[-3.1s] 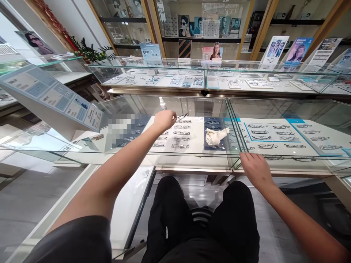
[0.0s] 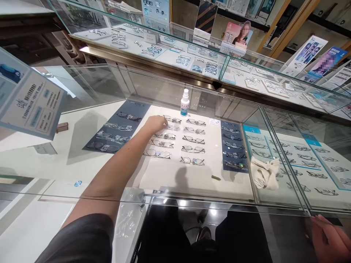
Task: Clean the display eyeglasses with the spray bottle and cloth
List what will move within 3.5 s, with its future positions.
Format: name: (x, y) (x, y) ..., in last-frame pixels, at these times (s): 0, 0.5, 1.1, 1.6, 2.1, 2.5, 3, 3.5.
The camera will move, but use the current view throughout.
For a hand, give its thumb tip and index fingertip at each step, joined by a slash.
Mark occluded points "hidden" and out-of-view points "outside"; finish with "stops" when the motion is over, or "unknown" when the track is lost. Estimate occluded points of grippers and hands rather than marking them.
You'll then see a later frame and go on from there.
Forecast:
cream cleaning cloth: (265, 173) (265, 173) (258, 170) (261, 175) (260, 173) (260, 171) (257, 170) (257, 166)
white display drawer with glass front: (118, 230) (118, 230) (118, 230) outside (88, 220) (94, 215) (95, 205) (86, 192)
left hand: (166, 127)/(166, 126) (154, 150)/(149, 152) outside unknown

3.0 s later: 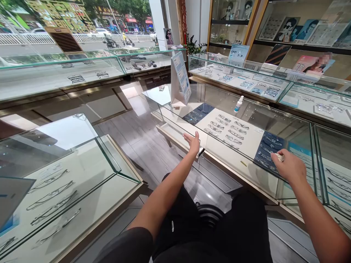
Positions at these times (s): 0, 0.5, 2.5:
small white spray bottle: (239, 104) (239, 104) (203, 111)
cream cleaning cloth: (279, 157) (280, 155) (210, 116)
white display drawer with glass front: (180, 139) (181, 130) (175, 147)
white printed information stand: (12, 197) (12, 197) outside
left hand: (196, 131)/(184, 134) (207, 126)/(192, 127) outside
right hand: (273, 154)/(277, 158) (273, 152)/(278, 157) (193, 120)/(196, 117)

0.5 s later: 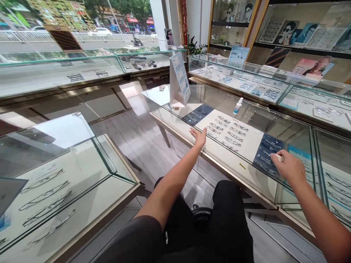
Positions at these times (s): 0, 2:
small white spray bottle: (238, 106) (202, 113)
cream cleaning cloth: (279, 158) (209, 118)
white display drawer with glass front: (180, 131) (172, 148)
white printed information stand: (10, 196) outside
left hand: (206, 128)/(191, 128) outside
right hand: (272, 155)/(277, 160) (191, 122)/(195, 119)

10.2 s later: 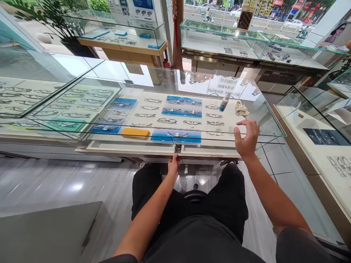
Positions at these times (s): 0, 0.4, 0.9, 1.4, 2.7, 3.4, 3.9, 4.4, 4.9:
small white spray bottle: (224, 102) (224, 102) (224, 102) (224, 102) (199, 98) (117, 96) stops
wide two-compartment drawer with glass front: (173, 149) (172, 155) (173, 160) (175, 166) stops
clear-framed eyeglasses: (215, 134) (215, 134) (215, 134) (215, 134) (212, 132) (213, 132) (201, 160) (207, 118) (207, 115)
black-framed eyeglasses: (215, 123) (215, 123) (215, 123) (215, 123) (215, 123) (212, 128) (200, 156) (208, 114) (209, 110)
left hand: (177, 153)/(175, 158) (176, 162)/(175, 166) (174, 178)/(173, 180) (173, 188)/(173, 190) (202, 105)/(200, 101) (129, 104)/(122, 100) stops
right hand: (236, 127)/(236, 125) (239, 156)/(234, 153) (242, 172)/(239, 176) (221, 153)/(221, 153) (215, 133)/(214, 127) (216, 132)/(215, 130) (212, 157)/(209, 156) (217, 118)/(215, 117) (215, 115)/(212, 114)

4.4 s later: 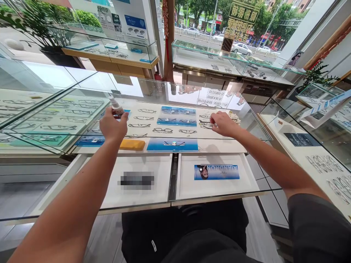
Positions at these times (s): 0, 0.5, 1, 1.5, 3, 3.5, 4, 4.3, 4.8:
right hand: (215, 126)/(212, 125) (212, 123)/(209, 122) (212, 125)/(211, 124) (212, 126)/(213, 125) (210, 155)/(205, 157) unknown

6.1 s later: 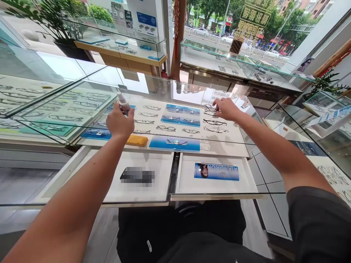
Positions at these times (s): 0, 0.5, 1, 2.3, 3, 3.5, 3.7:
rimless eyeglasses: (177, 142) (177, 142) (177, 142) (177, 142) (186, 154) (195, 165) (192, 136)
left hand: (133, 111)/(124, 107) (133, 110)/(123, 106) (132, 110)/(123, 107) (179, 157)/(176, 159) unknown
right hand: (217, 112)/(212, 107) (215, 114)/(211, 107) (212, 112)/(211, 108) (232, 130)/(231, 128) (231, 133)/(230, 128) (232, 129)/(234, 129) (226, 128)/(224, 129)

